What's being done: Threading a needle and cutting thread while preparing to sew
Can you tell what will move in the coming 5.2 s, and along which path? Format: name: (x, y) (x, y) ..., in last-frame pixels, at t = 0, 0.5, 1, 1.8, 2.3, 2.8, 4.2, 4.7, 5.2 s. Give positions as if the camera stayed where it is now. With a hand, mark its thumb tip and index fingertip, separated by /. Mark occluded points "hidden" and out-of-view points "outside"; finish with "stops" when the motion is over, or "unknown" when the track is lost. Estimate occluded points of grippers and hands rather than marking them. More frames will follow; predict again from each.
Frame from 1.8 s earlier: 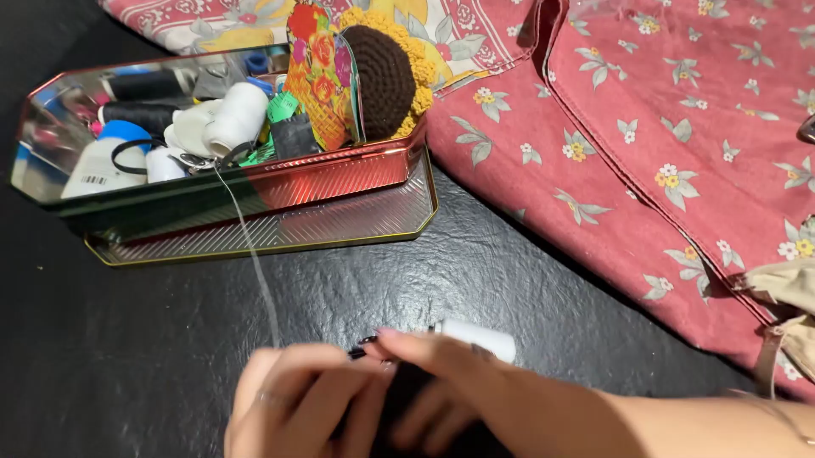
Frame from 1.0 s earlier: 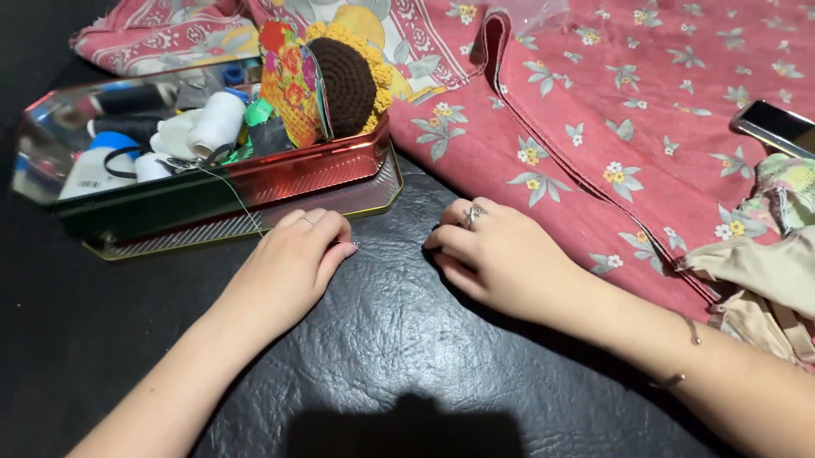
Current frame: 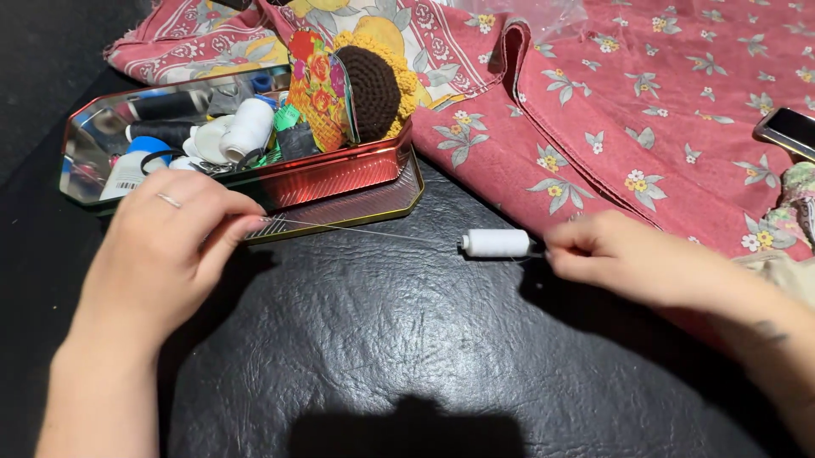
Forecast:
length of white thread: (376, 233) (560, 237) (392, 246) (400, 251) hidden hidden hidden hidden hidden
sewing needle: (271, 220) hidden hidden (390, 254) (390, 310) (390, 368) hidden hidden (342, 274)
left hand: (262, 221)/(252, 216) (432, 295)/(425, 283) (355, 242)/(346, 253) (378, 259)/(381, 259) (347, 265)/(339, 272) (399, 375)/(374, 373) (342, 277)/(337, 232) (341, 282)/(326, 284) (319, 269)/(315, 265)
right hand: (548, 264)/(585, 272) (450, 340)/(419, 283) (451, 255)/(452, 203) (420, 243)/(423, 238) (425, 274)/(427, 272) stops

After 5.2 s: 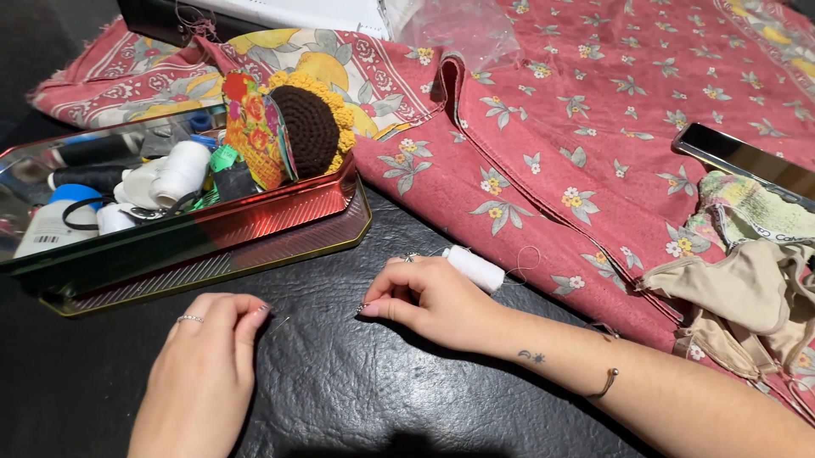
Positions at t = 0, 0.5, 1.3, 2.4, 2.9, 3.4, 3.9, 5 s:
left hand: (259, 318)/(256, 313) (276, 342)/(257, 350) (313, 315)/(317, 261) (312, 302)/(299, 307) (267, 268)/(267, 267) stops
right hand: (365, 312)/(368, 311) (363, 312)/(365, 310) (363, 314)/(365, 311) (360, 315)/(362, 309) (330, 309)/(327, 294) (334, 296)/(343, 294) (326, 310)/(319, 276) (331, 295)/(311, 280)

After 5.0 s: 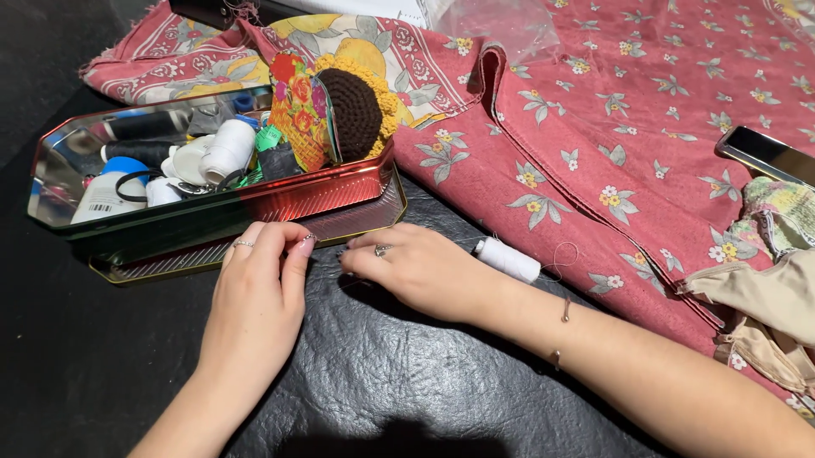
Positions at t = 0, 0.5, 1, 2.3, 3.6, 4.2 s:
sewing needle: (331, 270) (331, 270) (355, 262) (362, 261) (359, 265) (349, 264)
left hand: (306, 244)/(304, 244) (311, 247)/(309, 247) (350, 264)/(355, 235) (348, 269)/(349, 250) (355, 273)/(351, 255) (347, 272)/(349, 267)
right hand: (366, 277)/(347, 261) (366, 277)/(374, 272) (364, 259)/(408, 238) (373, 261)/(386, 249) (365, 271)/(363, 264) (364, 273)/(354, 261)

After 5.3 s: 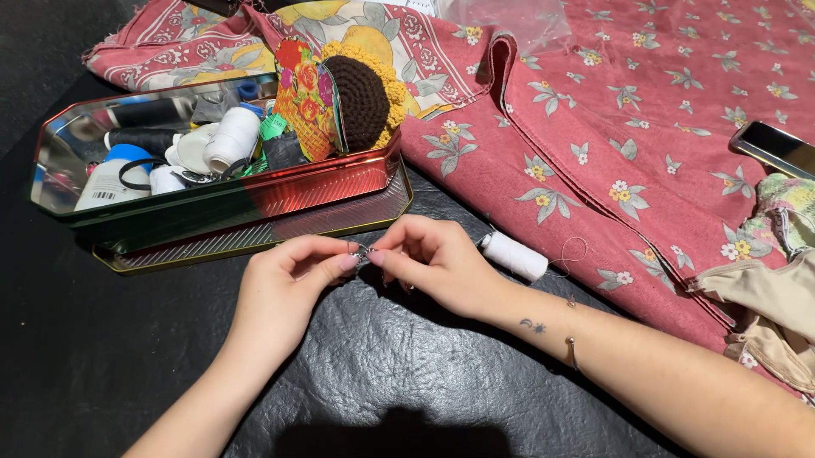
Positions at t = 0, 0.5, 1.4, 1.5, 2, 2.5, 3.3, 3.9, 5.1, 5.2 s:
left hand: (353, 257)/(354, 243) (359, 269)/(331, 256) (357, 269)/(312, 258) stops

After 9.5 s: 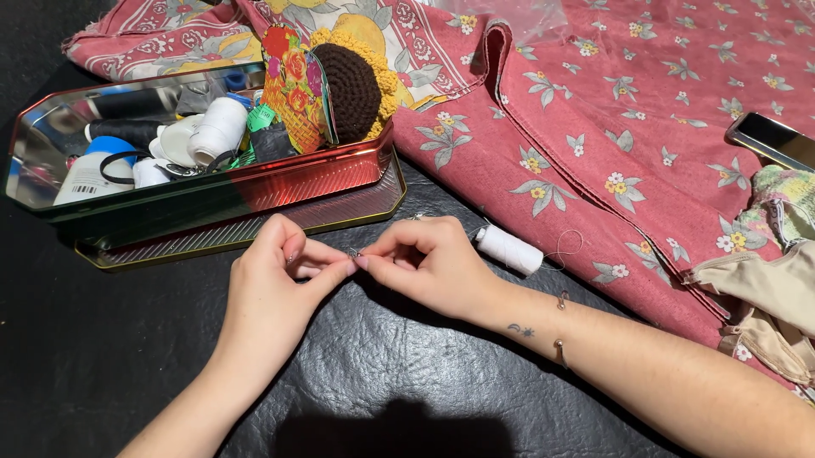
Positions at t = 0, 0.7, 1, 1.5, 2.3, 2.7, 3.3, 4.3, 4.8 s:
left hand: (354, 265)/(300, 262) (354, 269)/(309, 267) (340, 262)/(335, 238) (349, 252)/(342, 256) (349, 255)/(342, 259) (346, 257)/(344, 262) (365, 258)/(351, 256) (330, 230)/(330, 236) (359, 250)/(354, 248)
right hand: (367, 263)/(365, 262) (365, 259)/(365, 259) (364, 254)/(364, 252) (361, 265)/(363, 258) (361, 265)/(361, 257) (359, 264)/(361, 265) (372, 259)/(367, 258) (376, 243)/(373, 242) (372, 245)/(369, 241)

